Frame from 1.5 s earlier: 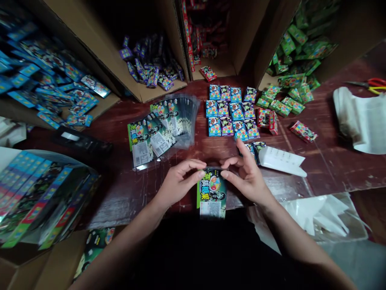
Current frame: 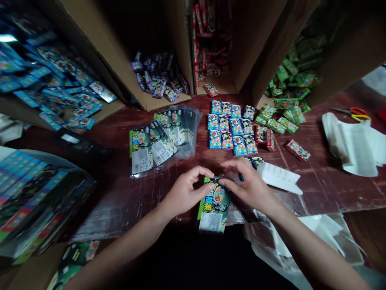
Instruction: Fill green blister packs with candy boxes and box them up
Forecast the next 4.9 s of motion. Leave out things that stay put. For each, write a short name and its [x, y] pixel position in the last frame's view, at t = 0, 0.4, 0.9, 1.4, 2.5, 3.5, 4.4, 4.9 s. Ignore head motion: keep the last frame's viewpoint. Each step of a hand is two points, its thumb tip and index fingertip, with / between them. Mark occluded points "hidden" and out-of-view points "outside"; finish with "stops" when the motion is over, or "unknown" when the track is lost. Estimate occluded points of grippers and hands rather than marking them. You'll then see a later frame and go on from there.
green blister pack: [214, 205] [137, 205] [107, 199] [109, 190] stops
green blister pack: [141, 151] [141, 151] [162, 154] [166, 160] [195, 179] [210, 178] [219, 184] [209, 181]
blue candy box: [247, 170] [247, 170] [247, 170] [247, 170] [247, 170] [247, 170] [250, 167] [242, 186]
purple candy box: [257, 163] [257, 163] [257, 163] [257, 163] [257, 163] [257, 163] [261, 170] [254, 189]
folded white label sheet: [280, 178] [280, 178] [280, 178] [280, 178] [280, 178] [278, 173] [307, 175] [307, 175]
left hand: [215, 186]/[215, 180] [130, 178]/[134, 166] [141, 190]/[138, 178] [165, 153]/[156, 144] [194, 161]/[194, 162] [224, 212]/[234, 177] [216, 198]/[234, 174] [209, 196]/[215, 170]
right hand: [223, 182]/[221, 174] [166, 173]/[155, 156] [167, 180]/[161, 173] [175, 185]/[167, 176] [203, 167]/[202, 164] [262, 183]/[263, 153] [253, 184]/[256, 154] [243, 199]/[243, 172]

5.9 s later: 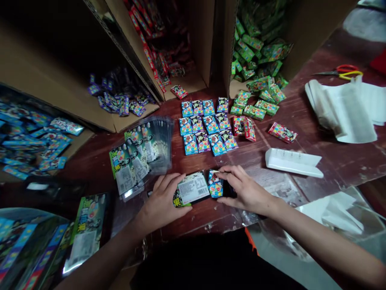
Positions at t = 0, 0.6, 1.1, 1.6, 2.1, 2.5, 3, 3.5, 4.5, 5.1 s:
green blister pack: [182, 190] [186, 193] [194, 191] [194, 189] [194, 189] [194, 189] [194, 189] [195, 190] [199, 197] [202, 191]
purple candy box: [229, 186] [232, 186] [219, 186] hidden hidden hidden hidden hidden hidden hidden
red candy box: [250, 129] [250, 129] [250, 129] [250, 129] [248, 138] [247, 184] [253, 188] [255, 191] [230, 198] hidden
green candy box: [255, 112] [255, 112] [255, 112] [255, 112] [282, 115] [270, 188] [274, 180] [276, 190] [249, 198] [229, 178]
left hand: [186, 204]/[186, 176] [191, 208]/[191, 179] [197, 208]/[198, 178] [219, 163]/[223, 139] [246, 149]/[257, 119] [247, 196]/[255, 172] [258, 201]/[257, 167] [224, 210]/[222, 165] [212, 215]/[216, 184] [220, 203]/[210, 169]
right hand: [220, 201]/[215, 175] [238, 208]/[225, 174] [227, 205]/[218, 174] [258, 123]/[256, 106] [276, 122]/[274, 106] [267, 215]/[283, 177] [272, 181]/[285, 177] [277, 221]/[271, 177] [252, 225]/[243, 180] [238, 199]/[233, 166]

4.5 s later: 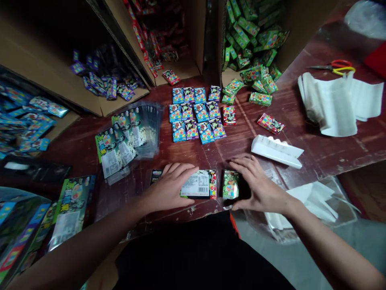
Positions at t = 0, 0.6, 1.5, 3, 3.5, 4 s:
green blister pack: [182, 183] [186, 176] [189, 186] [216, 185] [231, 183] [218, 184]
green candy box: [230, 184] [212, 164] hidden hidden hidden hidden
left hand: [194, 200]/[200, 170] [202, 188]/[194, 156] [183, 156]/[184, 152] [229, 156]/[229, 161] [255, 165]/[256, 167] [234, 162]/[236, 159]
right hand: [230, 208]/[225, 167] [218, 184]/[216, 153] [204, 164]/[205, 159] [266, 144]/[260, 134] [284, 138]/[281, 142] [259, 149]/[253, 150]

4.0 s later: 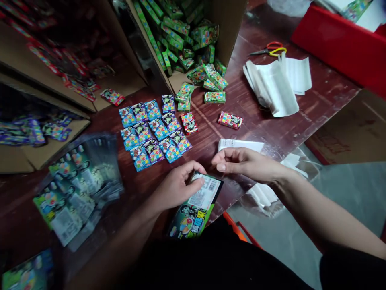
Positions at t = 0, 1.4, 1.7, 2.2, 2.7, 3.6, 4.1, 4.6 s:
green blister pack: [195, 208] [127, 208] [130, 229] [138, 235] [135, 243] [134, 259] [125, 267] [119, 279]
blue candy box: hidden [168, 192] [153, 186] [143, 183] [136, 197] hidden hidden hidden
left hand: [203, 181]/[206, 176] [82, 227]/[41, 220] [106, 248]/[98, 240] [129, 254]/[130, 230] [135, 216]/[141, 201] [109, 232]/[113, 234] [107, 235]/[112, 218] [108, 237]/[115, 234]
right hand: [218, 169]/[216, 166] [165, 198]/[189, 159] [151, 198]/[159, 161] [146, 188]/[149, 146] [142, 201]/[144, 146] [152, 226]/[115, 250] [135, 231]/[136, 189] [116, 237]/[127, 180]

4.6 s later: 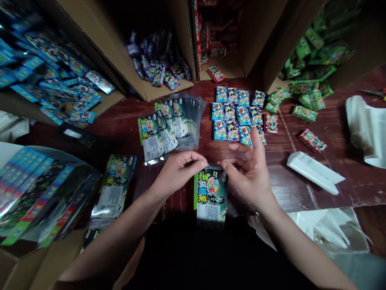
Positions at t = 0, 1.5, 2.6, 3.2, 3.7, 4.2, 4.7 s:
green blister pack: [211, 196] [219, 204] [111, 182] [115, 182] stops
green blister pack: [150, 139] [150, 139] [150, 139] [191, 171] [213, 188] [203, 174] [204, 175]
blue candy box: [245, 135] [245, 135] [245, 135] [245, 135] [245, 135] [245, 135] [246, 149]
purple candy box: [258, 135] [258, 135] [258, 135] [258, 135] [258, 135] [258, 135] [257, 149]
left hand: [206, 165]/[207, 166] [220, 174]/[219, 172] [129, 185]/[115, 162] [194, 162]/[194, 152] [229, 195]/[227, 182] [208, 175]/[205, 169] [217, 196]/[240, 181]
right hand: [224, 167]/[253, 132] [230, 169]/[233, 173] [165, 168]/[153, 157] [202, 198]/[196, 161] [244, 184]/[239, 180] [219, 166]/[219, 156] [245, 162]/[244, 143]

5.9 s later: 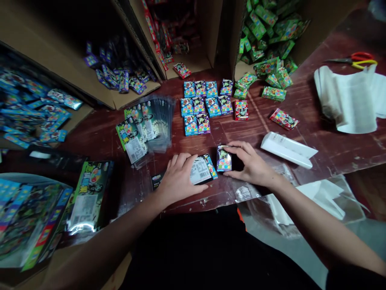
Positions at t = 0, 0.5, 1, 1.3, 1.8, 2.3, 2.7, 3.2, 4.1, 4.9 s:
green blister pack: [184, 173] [185, 176] [192, 165] [200, 162] [200, 162] [200, 162] [200, 162] [200, 162] [201, 167] [197, 171]
purple candy box: [224, 159] [222, 172] hidden hidden hidden hidden hidden hidden hidden hidden
red candy box: [241, 110] [241, 110] [241, 110] [241, 110] [245, 112] [236, 137] [248, 154] [249, 166] [243, 167] [224, 172]
green candy box: [274, 93] [274, 93] [274, 93] [274, 93] [267, 89] [264, 154] [268, 163] [260, 166] [253, 170] [233, 173]
left hand: [205, 187]/[199, 156] [207, 192]/[205, 160] [208, 179]/[205, 153] [229, 142]/[231, 117] [246, 121]/[250, 97] [234, 153]/[244, 118] [250, 136]/[249, 126] [238, 170]/[272, 142] [207, 182]/[207, 148] [207, 188]/[211, 158]
right hand: [225, 175]/[220, 150] [230, 190]/[218, 164] [222, 188]/[219, 160] [283, 118]/[288, 95] [261, 88]/[279, 81] [273, 163]/[277, 122] [272, 178]/[275, 143] [262, 181]/[271, 143] [250, 187]/[246, 155] [228, 192]/[218, 160]

